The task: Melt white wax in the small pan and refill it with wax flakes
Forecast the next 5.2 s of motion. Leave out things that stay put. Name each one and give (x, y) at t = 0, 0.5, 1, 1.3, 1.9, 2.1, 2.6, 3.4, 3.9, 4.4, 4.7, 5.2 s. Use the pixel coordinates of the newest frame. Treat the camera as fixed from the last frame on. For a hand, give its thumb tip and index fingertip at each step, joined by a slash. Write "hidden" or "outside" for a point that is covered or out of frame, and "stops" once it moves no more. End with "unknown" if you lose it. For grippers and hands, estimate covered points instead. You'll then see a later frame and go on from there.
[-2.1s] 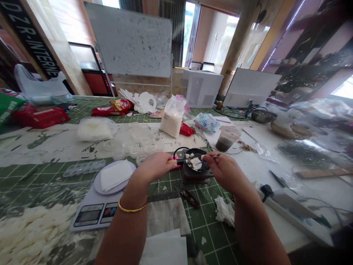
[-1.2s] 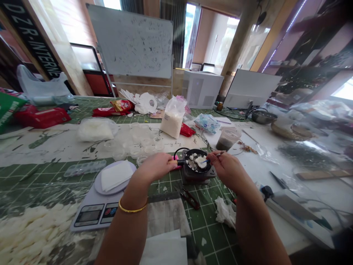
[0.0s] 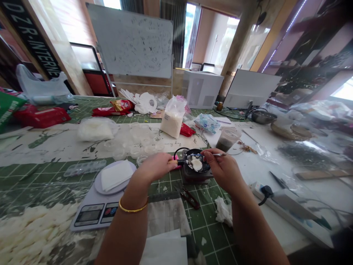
thin metal stirring spoon: (204, 155) (198, 157) (197, 158) (197, 161) (201, 162) (200, 160) (200, 164) (208, 163) (209, 163) (210, 163) (214, 158) (209, 154)
right hand: (207, 153)/(202, 155) (198, 157)/(194, 156) (197, 158)/(193, 158) (198, 159)/(194, 161) (200, 160)/(196, 163) (201, 159)/(198, 162) (201, 162)/(198, 166) (208, 160)/(208, 170) (209, 161)/(207, 170) (210, 162)/(212, 173) (216, 153)/(214, 159) (211, 152)/(207, 155)

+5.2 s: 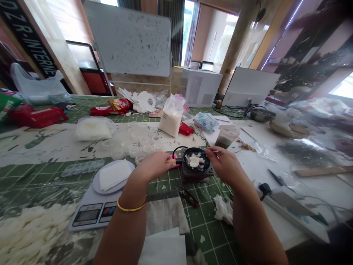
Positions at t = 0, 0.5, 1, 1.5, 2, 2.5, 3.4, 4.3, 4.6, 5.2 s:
thin metal stirring spoon: (207, 152) (210, 155) (206, 156) (204, 159) (199, 157) (201, 156) (204, 157) (202, 157) (201, 158) (204, 159)
right hand: (209, 151)/(205, 153) (211, 152)/(209, 158) (208, 153)/(205, 160) (203, 155)/(202, 164) (200, 154)/(197, 160) (203, 151)/(202, 161) (204, 153)/(203, 161) (204, 152)/(204, 163) stops

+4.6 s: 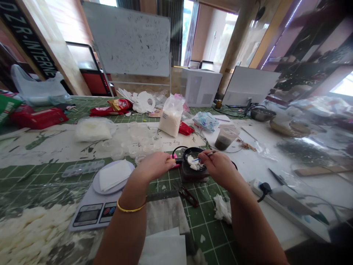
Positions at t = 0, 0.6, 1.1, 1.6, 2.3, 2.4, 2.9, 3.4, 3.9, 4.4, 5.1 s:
thin metal stirring spoon: (201, 158) (204, 159) (201, 159) (204, 158) (203, 157) (204, 156) (214, 153) (212, 150) (210, 154) (210, 153) (201, 155)
right hand: (202, 153)/(202, 163) (203, 154)/(204, 165) (203, 154)/(203, 164) (204, 153)/(204, 163) (203, 152)/(203, 161) (204, 152)/(203, 158) (216, 145)/(213, 149) (216, 150)/(214, 150) (211, 151)/(212, 148) (215, 148)/(216, 136) (202, 153)/(202, 151)

